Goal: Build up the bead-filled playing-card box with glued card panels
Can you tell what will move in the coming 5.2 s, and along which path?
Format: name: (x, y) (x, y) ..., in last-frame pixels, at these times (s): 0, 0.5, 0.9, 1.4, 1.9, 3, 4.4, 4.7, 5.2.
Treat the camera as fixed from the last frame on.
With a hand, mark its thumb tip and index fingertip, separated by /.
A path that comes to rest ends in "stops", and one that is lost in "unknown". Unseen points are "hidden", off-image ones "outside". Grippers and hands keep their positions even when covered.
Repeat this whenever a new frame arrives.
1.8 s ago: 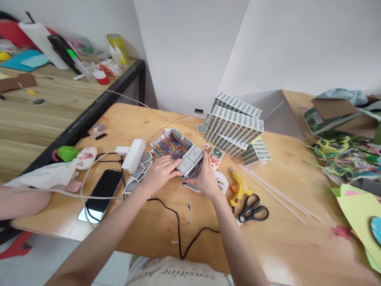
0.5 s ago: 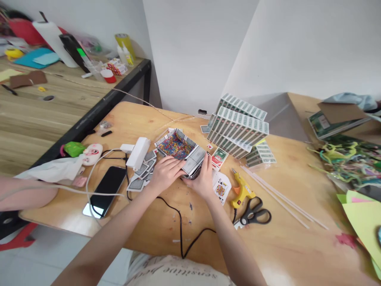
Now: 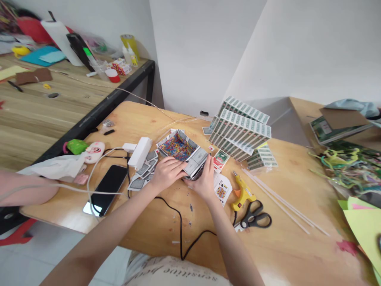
left hand: (186, 172)/(188, 166) (187, 173)/(188, 167) (186, 173)/(188, 167) (186, 172)/(188, 167) (184, 171)/(188, 167) (188, 165)/(184, 168) (194, 157)/(188, 163) (197, 157)/(192, 159) (196, 156)/(191, 159)

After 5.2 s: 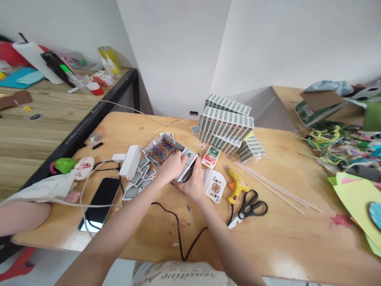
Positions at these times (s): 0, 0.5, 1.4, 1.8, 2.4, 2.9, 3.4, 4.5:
yellow hot glue gun: (238, 184) (238, 184) (238, 181) (236, 178) (237, 181) (217, 174) (203, 177) (200, 178)
right hand: (175, 183)/(198, 156) (176, 183)/(200, 157) (225, 187)/(232, 189) (230, 181)/(241, 185) (234, 187)/(246, 185) (217, 181)/(229, 166) (209, 187)/(207, 170) (208, 188)/(204, 172)

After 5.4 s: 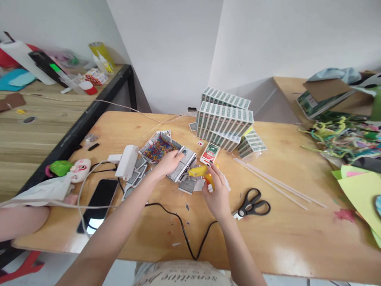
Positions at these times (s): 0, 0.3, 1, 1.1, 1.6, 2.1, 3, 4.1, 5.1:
yellow hot glue gun: (202, 172) (204, 171) (207, 167) (208, 167) (209, 163) (211, 160) (218, 156) (244, 178) (244, 178)
right hand: (210, 184)/(206, 167) (210, 182)/(208, 165) (213, 177)/(213, 160) (214, 177)/(213, 160) (216, 174)/(215, 158) (218, 172)/(216, 155) (222, 166)/(221, 150) (177, 183)/(194, 158) (178, 180)/(186, 163)

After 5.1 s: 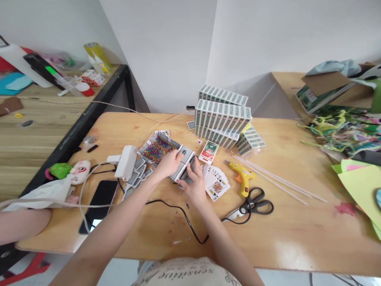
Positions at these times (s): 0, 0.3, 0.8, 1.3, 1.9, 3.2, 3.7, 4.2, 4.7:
right hand: (178, 179)/(185, 162) (180, 179)/(186, 161) (175, 183)/(187, 164) (172, 188)/(186, 163) (171, 188)/(187, 163) (174, 187)/(185, 164) (180, 184)/(183, 163) (184, 184)/(182, 166) (182, 188)/(184, 163)

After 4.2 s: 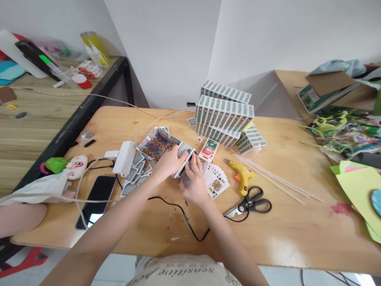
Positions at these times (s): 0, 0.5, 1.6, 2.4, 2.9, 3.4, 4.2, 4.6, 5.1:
right hand: (184, 182)/(182, 164) (182, 186)/(184, 160) (175, 186)/(183, 160) (173, 185)/(186, 160) (173, 185)/(185, 161) (171, 184)/(186, 160) (169, 183)/(187, 159) unknown

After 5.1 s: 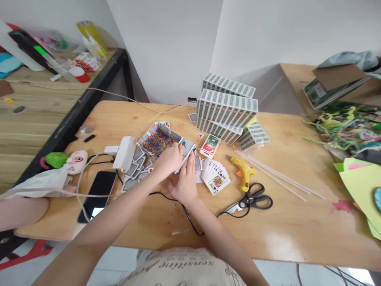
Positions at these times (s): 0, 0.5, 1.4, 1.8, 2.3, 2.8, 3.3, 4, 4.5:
right hand: (171, 180)/(186, 155) (174, 182)/(184, 156) (173, 182)/(185, 161) (171, 183)/(185, 160) (174, 180)/(186, 160) (180, 176)/(185, 159) (181, 176)/(185, 158) (182, 173)/(185, 158) (183, 173)/(187, 157)

